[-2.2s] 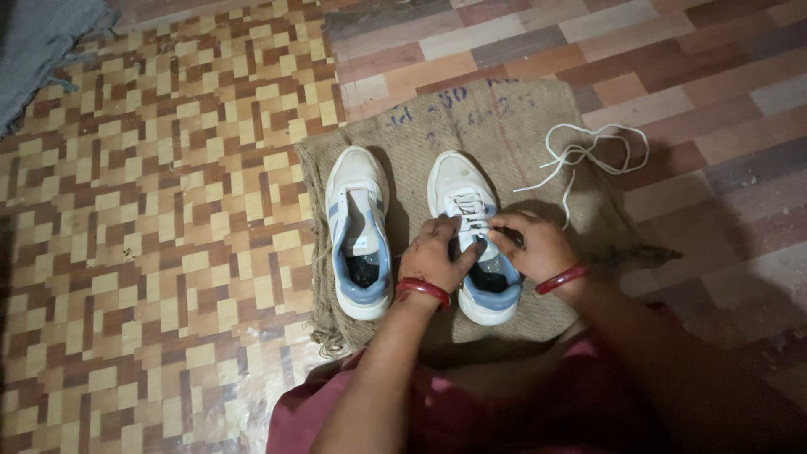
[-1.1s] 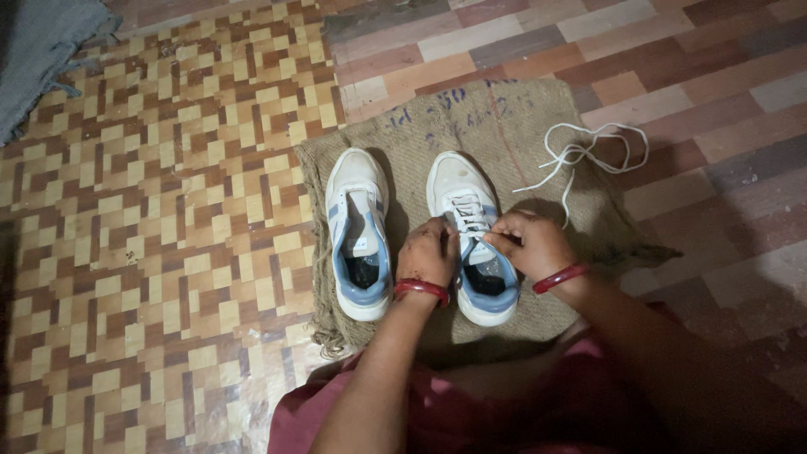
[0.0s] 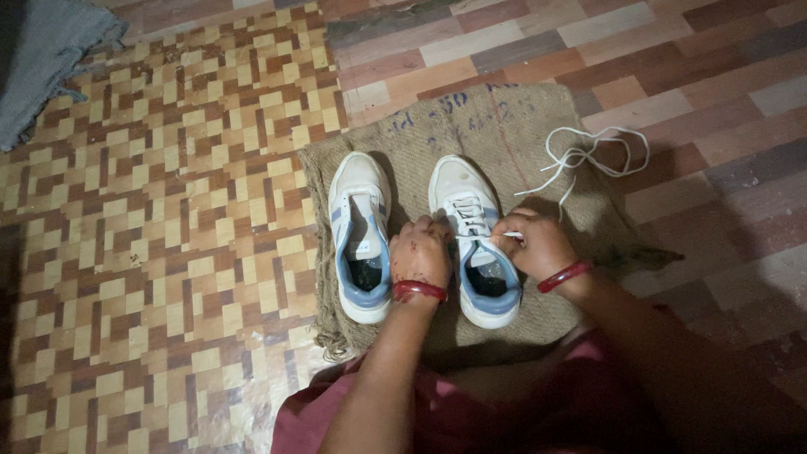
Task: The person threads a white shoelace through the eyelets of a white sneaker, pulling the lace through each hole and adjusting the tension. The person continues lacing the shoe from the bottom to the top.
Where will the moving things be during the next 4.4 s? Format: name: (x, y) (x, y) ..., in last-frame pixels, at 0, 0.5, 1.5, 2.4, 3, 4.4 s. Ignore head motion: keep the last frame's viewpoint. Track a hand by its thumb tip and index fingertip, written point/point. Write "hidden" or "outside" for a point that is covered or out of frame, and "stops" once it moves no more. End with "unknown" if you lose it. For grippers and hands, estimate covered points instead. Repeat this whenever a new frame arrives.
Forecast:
left hand: (440, 239)/(444, 231) (472, 243)/(447, 223) (474, 254)/(442, 217) (476, 256)/(473, 214) (479, 258)/(439, 219) (477, 250)/(437, 219)
right hand: (497, 242)/(496, 235) (483, 252)/(491, 222) (485, 254)/(492, 219) (483, 251)/(490, 213) (489, 221)/(487, 211) (477, 226)/(493, 218)

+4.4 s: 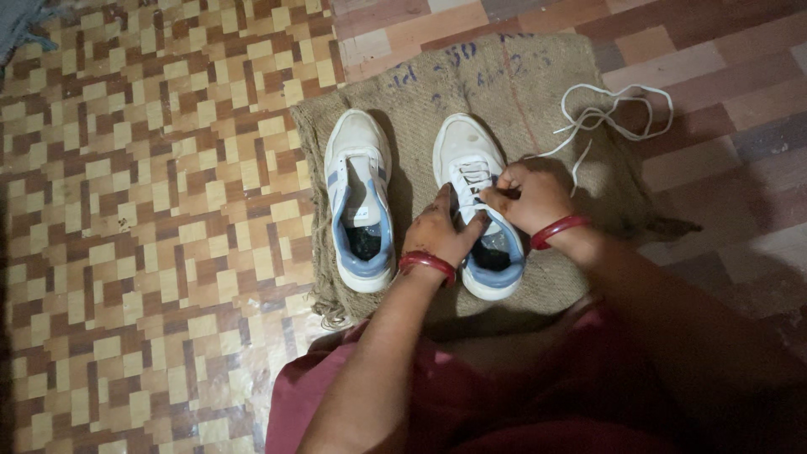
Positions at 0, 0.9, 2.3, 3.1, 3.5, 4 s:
left hand: (483, 221)/(442, 187) (485, 225)/(442, 177) (404, 178)/(402, 168) (463, 210)/(459, 204) (454, 207)/(447, 206) (424, 182)/(418, 169)
right hand: (484, 194)/(501, 187) (483, 207)/(503, 185) (526, 194)/(523, 184) (496, 206)/(501, 197) (509, 202)/(512, 194) (543, 197)/(523, 168)

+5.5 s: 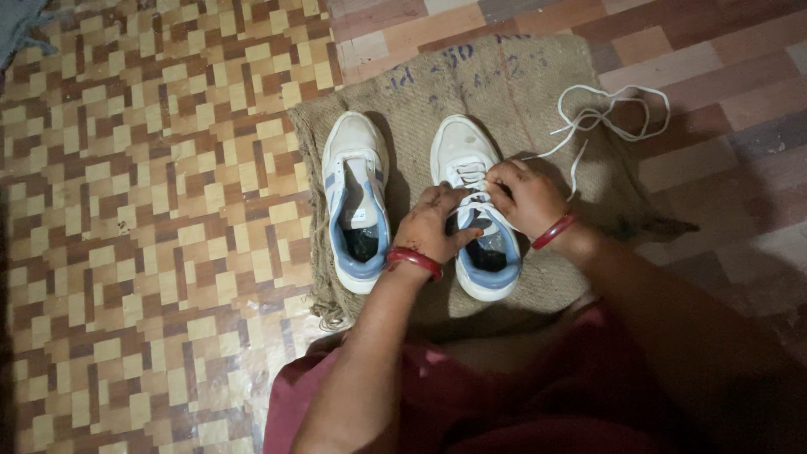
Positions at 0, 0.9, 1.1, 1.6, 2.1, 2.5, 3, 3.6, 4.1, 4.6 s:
left hand: (477, 235)/(465, 190) (476, 238)/(464, 189) (476, 238)/(467, 190) (474, 238)/(468, 192) (475, 237)/(469, 188) (476, 234)/(468, 187) (476, 231)/(466, 188) (473, 233)/(465, 188) (474, 229)/(466, 195) (471, 213)/(458, 197)
right hand: (488, 187)/(492, 178) (491, 200)/(492, 186) (493, 199)/(497, 183) (491, 203)/(490, 189) (497, 203)/(487, 187) (505, 204)/(475, 197) (499, 205)/(480, 191) (510, 210)/(478, 188) (487, 216)/(476, 196) (487, 214)/(488, 190)

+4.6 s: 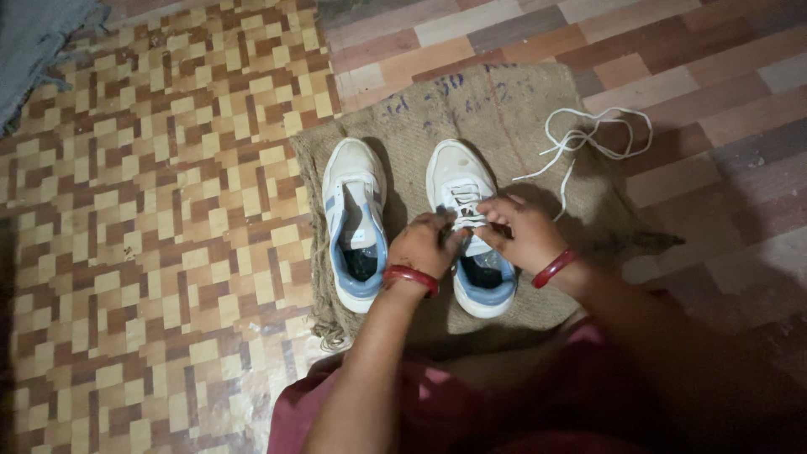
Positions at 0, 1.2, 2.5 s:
left hand: (464, 233)/(450, 218) (446, 237)/(441, 231) (447, 246)/(435, 231)
right hand: (479, 234)/(479, 210) (494, 236)/(492, 225) (505, 229)/(501, 219)

